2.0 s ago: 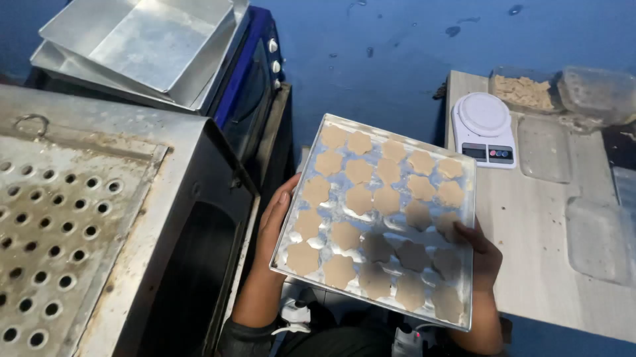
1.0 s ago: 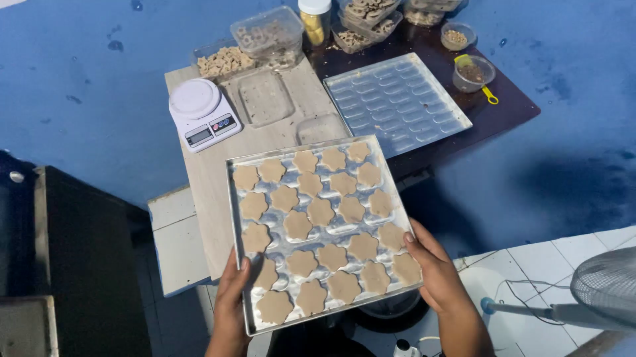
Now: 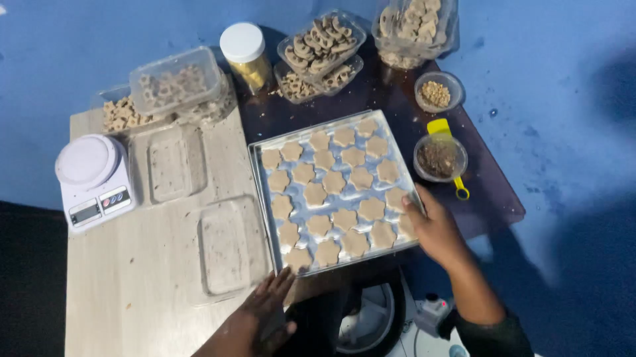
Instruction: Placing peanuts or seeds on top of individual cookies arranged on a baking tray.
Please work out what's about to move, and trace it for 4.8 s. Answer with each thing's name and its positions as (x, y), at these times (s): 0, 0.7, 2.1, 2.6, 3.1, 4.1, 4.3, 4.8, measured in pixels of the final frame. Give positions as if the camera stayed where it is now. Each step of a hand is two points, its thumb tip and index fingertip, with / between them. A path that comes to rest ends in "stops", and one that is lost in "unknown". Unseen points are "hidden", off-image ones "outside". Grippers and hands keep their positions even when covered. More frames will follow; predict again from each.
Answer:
metal baking tray of flower-shaped cookies: (340, 192) (332, 213) (339, 209) (339, 222) (338, 221) (343, 215) stops
left hand: (294, 325)/(293, 272) (307, 322)/(294, 285) (305, 237)/(280, 222) (283, 221)/(272, 223) (285, 234)/(278, 226) (298, 252)/(291, 219) (326, 235)/(321, 204) (433, 227)/(427, 200)
right hand: (405, 201)/(404, 187) (403, 219)/(402, 205) (402, 236)/(393, 202) (405, 237)/(402, 216) (406, 236)/(404, 214) (435, 226)/(427, 213) (464, 192)/(459, 182) (448, 198)/(445, 190)

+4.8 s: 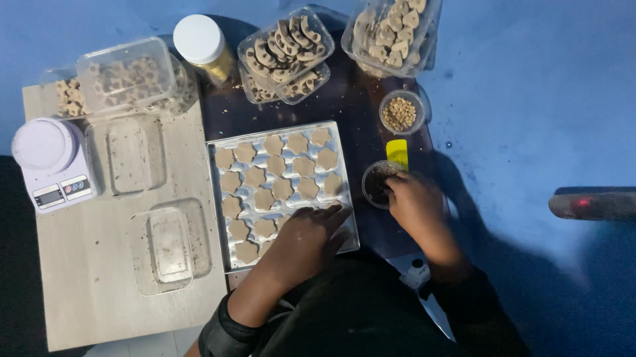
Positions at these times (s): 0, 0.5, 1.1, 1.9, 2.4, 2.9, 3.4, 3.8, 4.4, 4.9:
pinch of dark chocolate chips: hidden hidden hidden (384, 188) (384, 201) (387, 211) (327, 190) (317, 195) (294, 190) (257, 192)
left hand: (343, 236)/(346, 206) (357, 229)/(357, 201) (367, 240)/(368, 214) (365, 222)/(368, 203) (380, 211)/(377, 197) (374, 225)/(386, 211) (324, 198)/(321, 193) (315, 201)/(316, 192) (294, 196)/(293, 192) (254, 194)/(255, 192)
right hand: (389, 192)/(388, 184) (389, 198)/(385, 184) (385, 196)/(381, 186) (389, 192)/(384, 182) (391, 207)/(395, 191) (394, 210)/(401, 191) (395, 203)/(390, 196) (396, 194)/(394, 190) (369, 190)/(362, 187) (329, 182)/(325, 178)

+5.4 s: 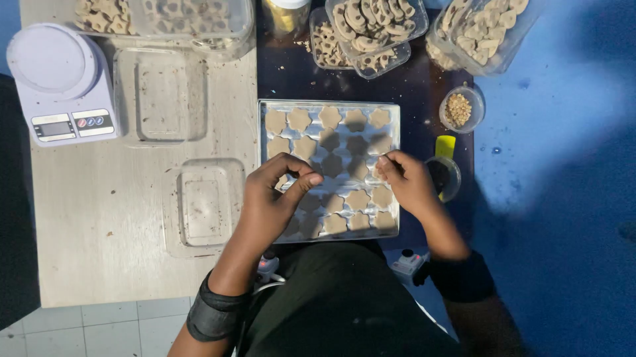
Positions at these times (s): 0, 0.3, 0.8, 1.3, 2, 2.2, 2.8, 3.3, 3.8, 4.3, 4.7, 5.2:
pinch of dark chocolate chips: (319, 175) (316, 175) (317, 179) (319, 180) (322, 181) (322, 182) (322, 181) (320, 184) (333, 175) (337, 174) (324, 172) (321, 173)
left hand: (320, 180)/(311, 177) (316, 181)/(313, 171) (317, 186)/(312, 174) (318, 186)/(313, 177) (321, 187)/(315, 178) (321, 187)/(316, 179) (320, 187)/(315, 178) (321, 189)/(315, 180) (332, 182)/(331, 178) (338, 182)/(343, 174) (321, 178)/(323, 175) (320, 179)/(321, 176)
right hand: (380, 163)/(378, 168) (374, 178)/(374, 171) (365, 172)/(364, 165) (360, 172)/(355, 167) (367, 179)/(357, 168) (368, 180)/(358, 170) (367, 185)/(358, 177) (367, 183)/(357, 173) (336, 184)/(343, 174) (347, 178)/(349, 170) (365, 178)/(366, 171) (363, 179)/(362, 173)

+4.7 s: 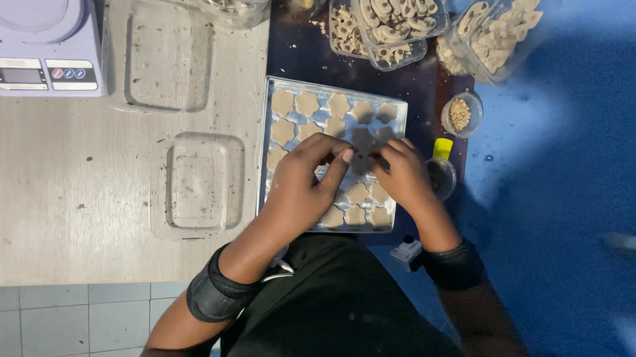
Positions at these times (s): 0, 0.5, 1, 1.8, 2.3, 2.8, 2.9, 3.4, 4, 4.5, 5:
pinch of dark chocolate chips: (352, 150) (347, 150) (347, 151) (347, 152) (383, 170) hidden hidden hidden (444, 171) (396, 160) (378, 158)
small dark chocolate chip: hidden hidden hidden hidden hidden hidden hidden hidden (448, 183) (414, 175) (374, 168)
left hand: (350, 155)/(349, 152) (347, 156)/(345, 153) (345, 157)/(344, 154) (346, 157)/(345, 154) (381, 176)/(376, 167) (415, 243)/(412, 226) (425, 240)/(422, 223) (459, 228)/(462, 206) (446, 178)/(438, 169) (397, 162)/(389, 155) (376, 163)/(374, 154)
right hand: (372, 162)/(373, 155) (367, 163)/(367, 156) (371, 167)/(366, 158) (371, 169)/(365, 159) (435, 165)/(438, 158) (431, 179)/(432, 168) (432, 187)/(432, 170) (443, 179)/(442, 165) (453, 184)/(451, 178) (416, 178)/(416, 171) (378, 174)/(375, 167)

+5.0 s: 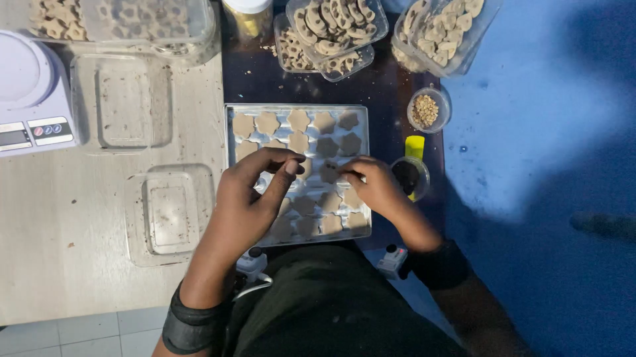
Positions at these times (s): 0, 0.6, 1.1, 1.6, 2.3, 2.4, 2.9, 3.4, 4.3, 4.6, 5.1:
pinch of dark chocolate chips: (299, 162) (287, 167) (288, 169) (288, 171) (284, 171) (284, 172) (283, 173) (285, 172) (329, 188) hidden hidden
small dark chocolate chip: (340, 173) (335, 168) (331, 171) (334, 171) (336, 169) (336, 170) (331, 172) hidden hidden (327, 168) (327, 168)
left hand: (296, 167)/(298, 159) (283, 172)/(288, 165) (285, 176)/(288, 168) (286, 177)/(290, 171) (281, 179)/(287, 170) (283, 180)/(288, 171) (280, 180)/(285, 172) (282, 179)/(285, 171) (325, 195)/(326, 184) (374, 223)/(371, 201) (410, 239)/(403, 214)
right hand: (344, 178)/(340, 171) (341, 174)/(340, 159) (339, 177)/(336, 165) (340, 176)/(339, 159) (341, 172)/(342, 158) (342, 172)/(342, 157) (338, 176)/(336, 168) (340, 185)/(336, 180) (384, 162)/(384, 156) (415, 174)/(417, 168) (407, 186)/(398, 174)

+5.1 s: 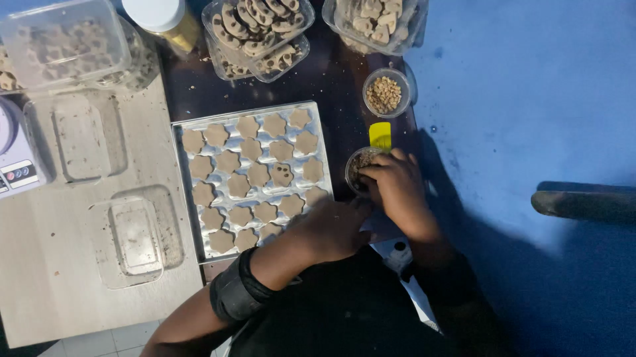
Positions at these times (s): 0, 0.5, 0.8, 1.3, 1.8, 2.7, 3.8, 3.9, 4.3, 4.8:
right hand: (372, 181)/(362, 170) (368, 172)/(363, 163) (375, 169)/(375, 162) (362, 175)/(366, 170) (367, 181)/(354, 167) (367, 180)/(356, 168) (367, 172)/(373, 169) (368, 171)/(374, 166) (369, 176)/(374, 172) (373, 174)/(370, 168)

